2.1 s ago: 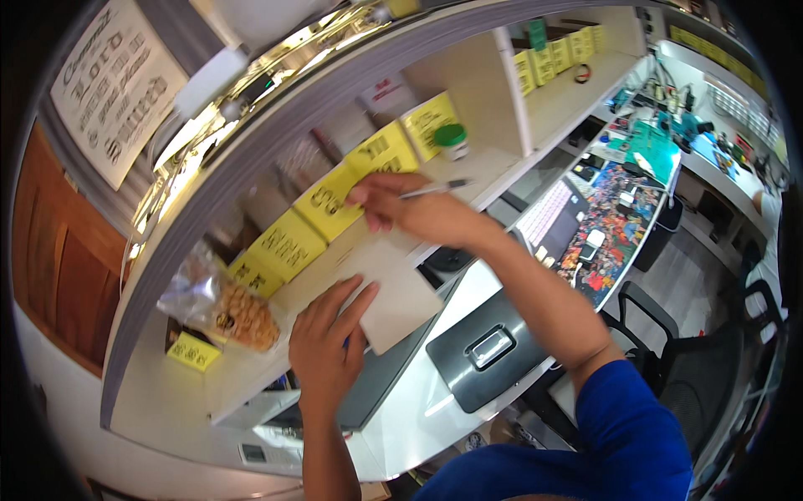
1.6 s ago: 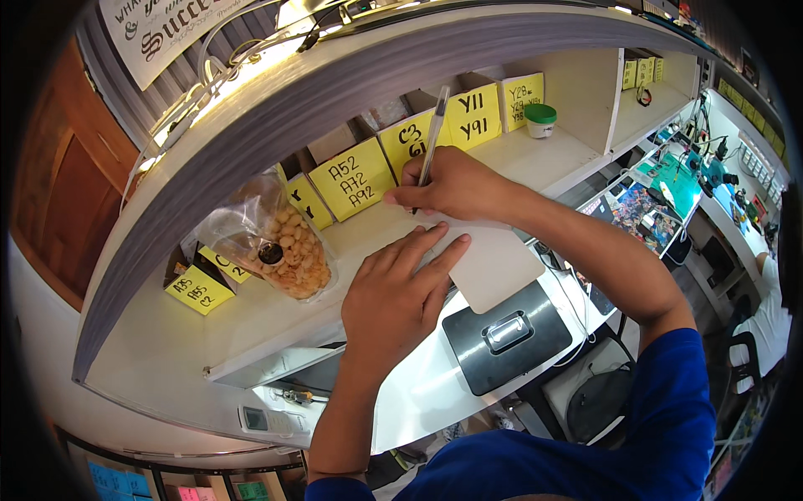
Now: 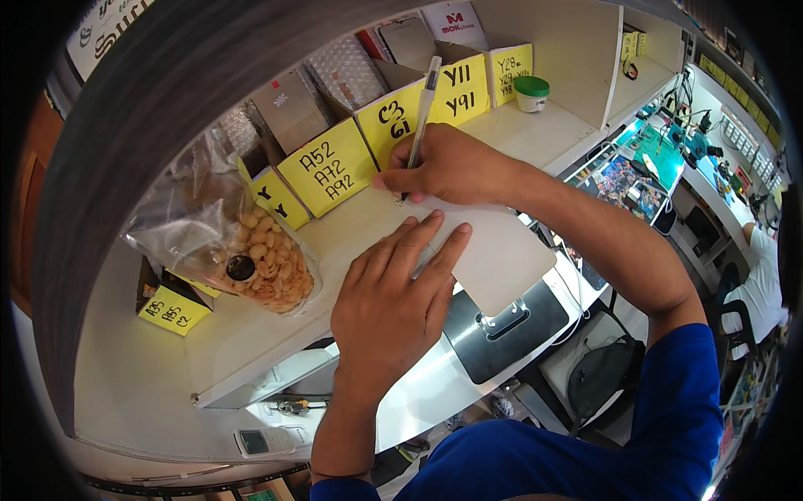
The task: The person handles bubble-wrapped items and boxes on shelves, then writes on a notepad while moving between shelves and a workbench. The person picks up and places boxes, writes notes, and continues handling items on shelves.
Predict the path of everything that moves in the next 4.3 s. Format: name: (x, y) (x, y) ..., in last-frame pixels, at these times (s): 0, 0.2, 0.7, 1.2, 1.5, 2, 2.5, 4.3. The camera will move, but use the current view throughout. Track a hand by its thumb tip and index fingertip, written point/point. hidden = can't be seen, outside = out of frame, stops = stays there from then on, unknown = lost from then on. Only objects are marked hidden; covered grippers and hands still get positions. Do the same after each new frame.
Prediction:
white notepad: (489, 253) (490, 255) (483, 247) (476, 222) (473, 205) (480, 216) (461, 213) (418, 232)
clear ballpoint pen: (420, 125) (420, 125) (449, 107) (581, 248) (573, 239) (564, 244) (555, 248) (533, 190)
clear plastic bag of snacks: (236, 240) (236, 240) (236, 240) (236, 240) (236, 240) (185, 300) (161, 340) (161, 340)
left hand: (438, 279)/(464, 232) (437, 278)/(463, 232) (437, 277)/(463, 231) (451, 260)/(461, 218) (335, 251)/(237, 226) (219, 286)/(155, 294) (179, 336)/(123, 357) (232, 142)/(214, 125)
right hand: (379, 184)/(408, 195) (380, 184)/(411, 195) (376, 144)/(390, 164) (524, 288)/(488, 221) (507, 222)/(489, 212) (502, 227)/(481, 211) (494, 239)/(476, 218) (451, 165)/(431, 178)

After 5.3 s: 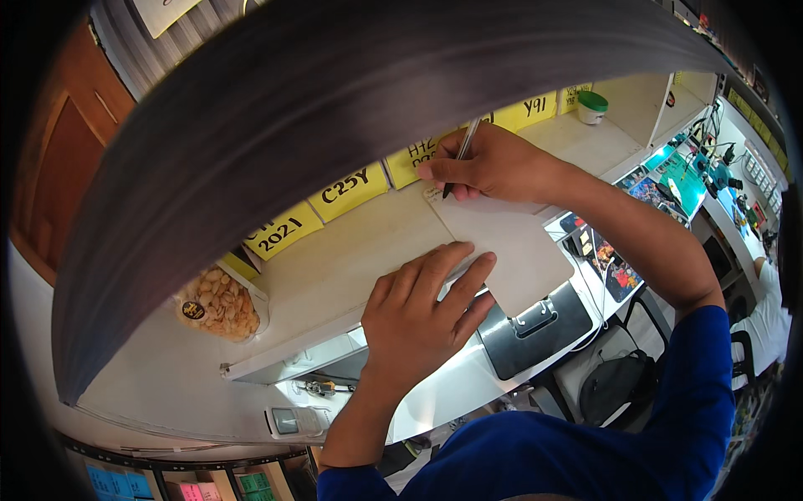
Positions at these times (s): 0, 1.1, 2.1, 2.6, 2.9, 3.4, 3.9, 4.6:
white notepad: (508, 248) (511, 251) (508, 252) (508, 255) (504, 254) (504, 241) (505, 239) (571, 404)
clear ballpoint pen: (460, 157) (468, 151) (468, 129) (468, 131) (463, 128) (507, 148) (584, 200) (618, 413)
left hand: (479, 294)/(485, 260) (471, 290)/(486, 261) (464, 293)/(480, 263) (470, 291)/(482, 262) (467, 291)/(481, 261) (472, 284)/(484, 255) (462, 282)/(480, 258) (519, 406)/(520, 393)
right hand: (419, 174)/(445, 189) (425, 177)/(446, 194) (422, 177)/(444, 194) (423, 180)/(446, 196) (422, 179)/(446, 193) (441, 157)/(449, 175) (533, 156)/(508, 174) (583, 386)/(595, 380)

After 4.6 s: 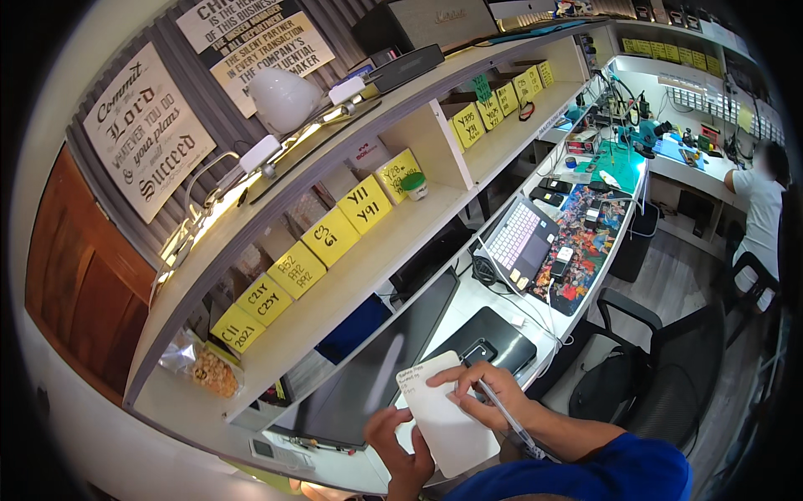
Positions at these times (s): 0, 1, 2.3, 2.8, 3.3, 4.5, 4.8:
white notepad: (447, 416) outside (765, 342) (745, 257) (717, 227) (655, 151) (641, 146)
clear ballpoint pen: (508, 417) outside hidden (766, 258) (737, 221) (673, 145) (659, 144)
left hand: (417, 427)/(402, 412) outside/(472, 500) (708, 379)/(703, 365) (696, 302)/(691, 294) (680, 294)/(665, 284) (599, 134)/(590, 127) (614, 160)/(599, 148)
right hand: (454, 399)/(459, 392) outside (771, 339)/(773, 338) (750, 254)/(753, 251) (718, 222)/(719, 218) (654, 144)/(651, 145) (638, 137)/(635, 142)

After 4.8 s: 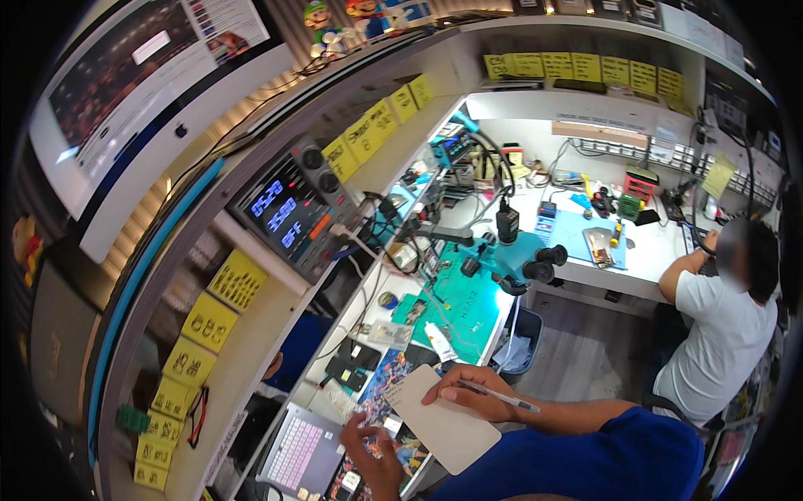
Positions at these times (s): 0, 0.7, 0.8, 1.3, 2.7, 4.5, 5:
white notepad: (442, 420) (541, 288) (563, 269) (578, 232) (321, 378) (296, 390) (293, 378)
clear ballpoint pen: (499, 396) (603, 275) (621, 259) (629, 223) (467, 277) (230, 326) (236, 323)
left hand: (384, 433)/(355, 414) (546, 326)/(536, 317) (564, 302)/(554, 292) (571, 268)/(572, 245) (324, 412)/(313, 392) (286, 411)/(282, 392) (287, 405)/(282, 387)
right hand: (445, 393)/(439, 395) (568, 280)/(556, 279) (587, 262)/(579, 257) (603, 218)/(593, 219) (413, 273)/(390, 312) (227, 374)/(248, 371) (228, 370)/(249, 367)

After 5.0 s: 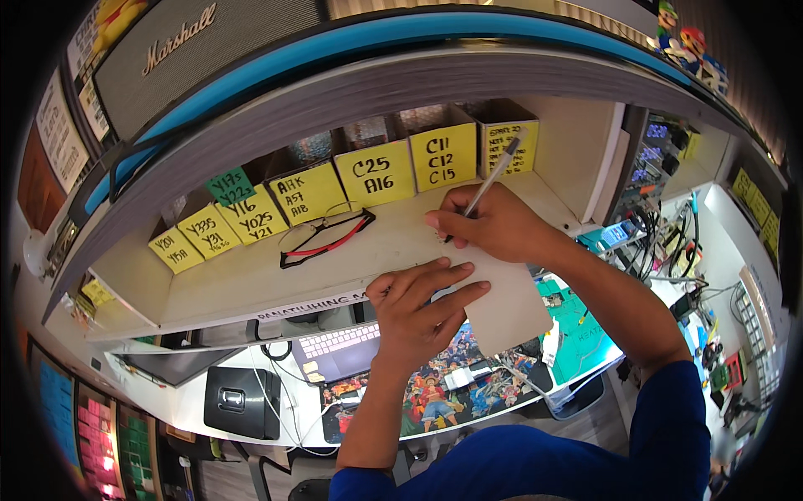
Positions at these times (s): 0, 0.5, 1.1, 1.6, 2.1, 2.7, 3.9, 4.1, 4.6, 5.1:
white notepad: (496, 288) (495, 303) (493, 298) (492, 300) (493, 299) (486, 297) (712, 375) (723, 379) (725, 388) (729, 408)
clear ballpoint pen: (486, 187) (486, 184) (494, 178) (482, 183) (479, 177) (488, 178) (717, 418) (729, 415) (726, 426) (726, 445)
left hand: (453, 306)/(481, 289) (459, 310)/(479, 287) (458, 309)/(475, 288) (455, 309)/(476, 287) (453, 308)/(475, 284) (442, 309)/(458, 283) (691, 373)/(704, 347) (716, 351)/(725, 327) (780, 293)/(778, 286) (774, 211)/(774, 203)
right hand: (428, 223)/(449, 238) (428, 224)/(448, 241) (429, 218)/(451, 236) (427, 227)/(449, 241) (431, 221)/(450, 237) (433, 202)/(440, 209) (716, 376)/(717, 385) (729, 381)/(729, 390) (728, 391)/(728, 402) (732, 410)/(732, 421)

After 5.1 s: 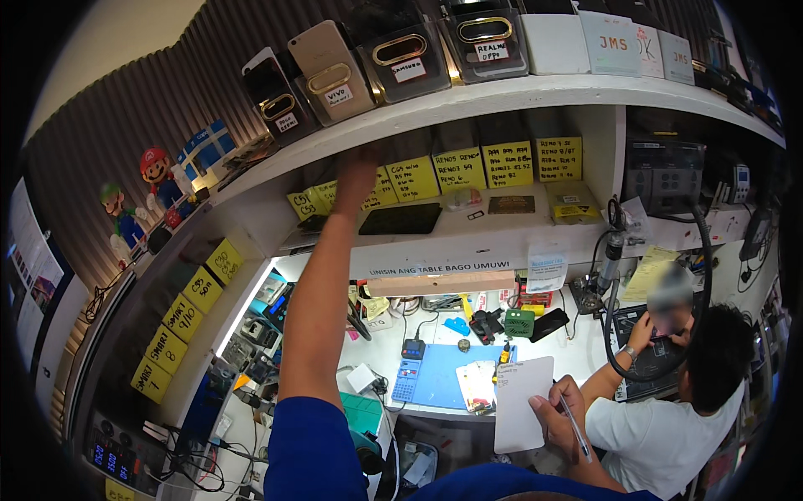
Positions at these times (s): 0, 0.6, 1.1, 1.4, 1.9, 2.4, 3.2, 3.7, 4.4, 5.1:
white notepad: (522, 405) (522, 382) (514, 378) (511, 380) (507, 378) (507, 380) (385, 377) outside outside outside
clear ballpoint pen: (573, 426) (570, 396) (564, 390) (561, 391) (556, 388) (558, 387) (452, 366) outside outside (124, 495)
right hand: (530, 401)/(551, 399) (527, 378)/(548, 376) (520, 373)/(540, 372) (516, 376)/(537, 374) (512, 374)/(532, 373) (513, 375)/(531, 374) (390, 366)/(413, 355) outside/(259, 500) unknown

